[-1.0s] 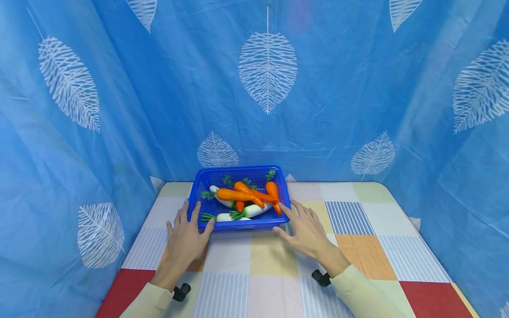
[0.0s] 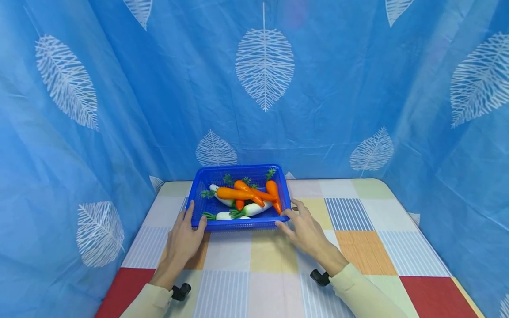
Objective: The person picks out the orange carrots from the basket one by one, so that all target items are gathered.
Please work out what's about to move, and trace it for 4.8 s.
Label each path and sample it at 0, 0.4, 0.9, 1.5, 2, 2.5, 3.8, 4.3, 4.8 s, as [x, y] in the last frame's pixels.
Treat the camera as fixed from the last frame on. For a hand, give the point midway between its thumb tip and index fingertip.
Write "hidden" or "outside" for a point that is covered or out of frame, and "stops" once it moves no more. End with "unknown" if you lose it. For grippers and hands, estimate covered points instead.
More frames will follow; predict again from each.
blue plastic basket: [239, 196] [241, 201] [243, 208] [245, 217] stops
orange carrot: [234, 193] [236, 198] [238, 204] [238, 214] [239, 216] [239, 216] [236, 215] [236, 213] [244, 208]
orange carrot: [247, 191] [250, 195] [252, 202] [253, 211] stops
orange carrot: [262, 195] [264, 200] [266, 206] [269, 216] stops
orange carrot: [240, 203] [242, 208] [243, 215] [244, 226] stops
left hand: [198, 210] [198, 214] [199, 221] [200, 232] [204, 230] [207, 222] stops
right hand: [281, 222] [283, 226] [286, 236] [289, 251] [290, 242] [270, 222] [230, 216] [231, 213] [239, 204]

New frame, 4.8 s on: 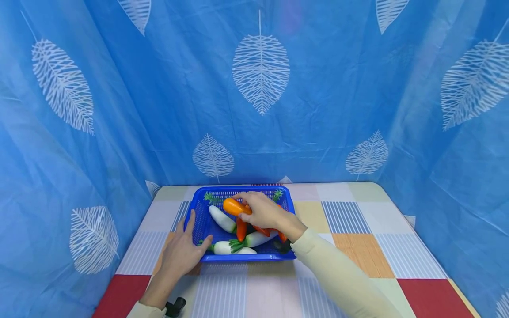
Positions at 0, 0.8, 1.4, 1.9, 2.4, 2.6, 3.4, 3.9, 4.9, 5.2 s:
orange carrot: [241, 211] [295, 206] [310, 220] [314, 228] stops
right hand: [236, 208] [290, 198] [310, 212] [315, 220] [315, 223] [315, 223] [307, 207] [286, 199] [244, 213] [242, 214]

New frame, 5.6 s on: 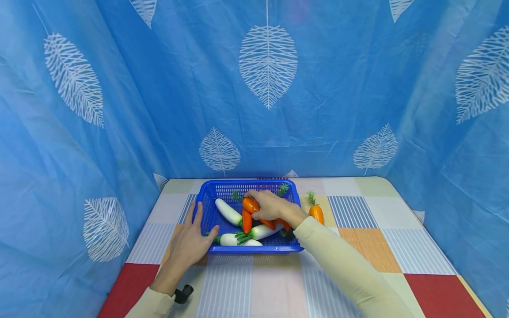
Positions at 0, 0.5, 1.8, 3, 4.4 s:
orange carrot: [258, 210] [260, 211] [298, 208] [331, 219] [332, 226]
right hand: [248, 208] [252, 207] [292, 199] [329, 210] [332, 215]

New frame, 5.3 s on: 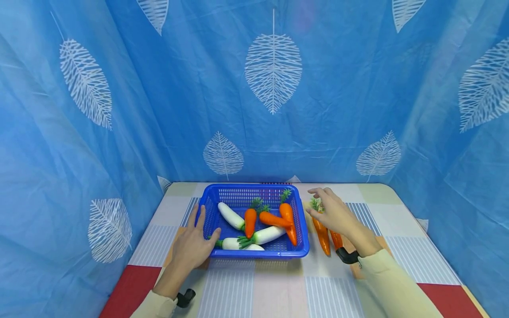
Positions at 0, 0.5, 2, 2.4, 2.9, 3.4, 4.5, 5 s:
orange carrot: [274, 220] [274, 220] [272, 218] [273, 217] [276, 215] [281, 214] [314, 212] [331, 218]
right hand: [310, 201] [279, 202] [263, 219] [265, 216] [267, 212] [272, 211] [305, 205] [323, 208]

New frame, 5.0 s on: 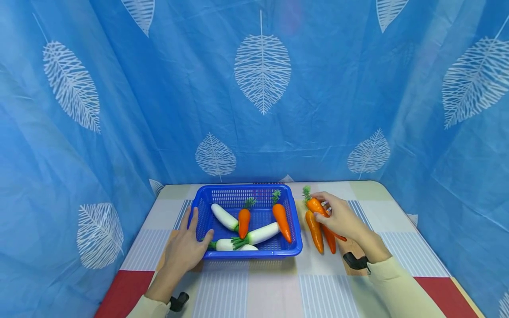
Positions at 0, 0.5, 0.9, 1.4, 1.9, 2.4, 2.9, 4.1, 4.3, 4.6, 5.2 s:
orange carrot: [323, 216] [339, 218] [347, 222] [349, 226] [343, 229] [340, 230] [339, 225] stops
right hand: [315, 206] [331, 209] [341, 212] [344, 216] [340, 216] [342, 215] [337, 207] [263, 204] [254, 208] [243, 211] [237, 218]

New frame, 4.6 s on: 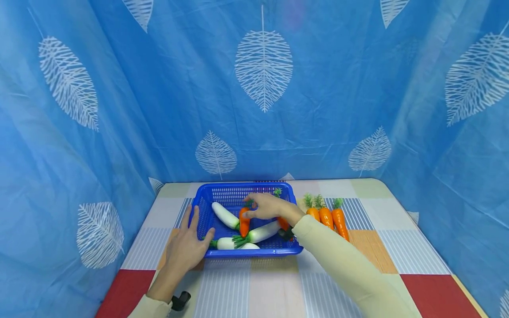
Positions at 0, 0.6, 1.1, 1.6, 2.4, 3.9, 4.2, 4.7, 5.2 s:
orange carrot: [245, 220] [243, 221] [243, 221] [243, 221] [245, 220] [271, 211] [283, 210] [304, 209] [324, 211]
right hand: [244, 210] [238, 217] [238, 216] [237, 215] [238, 214] [263, 201] [274, 200] [296, 197] [318, 199]

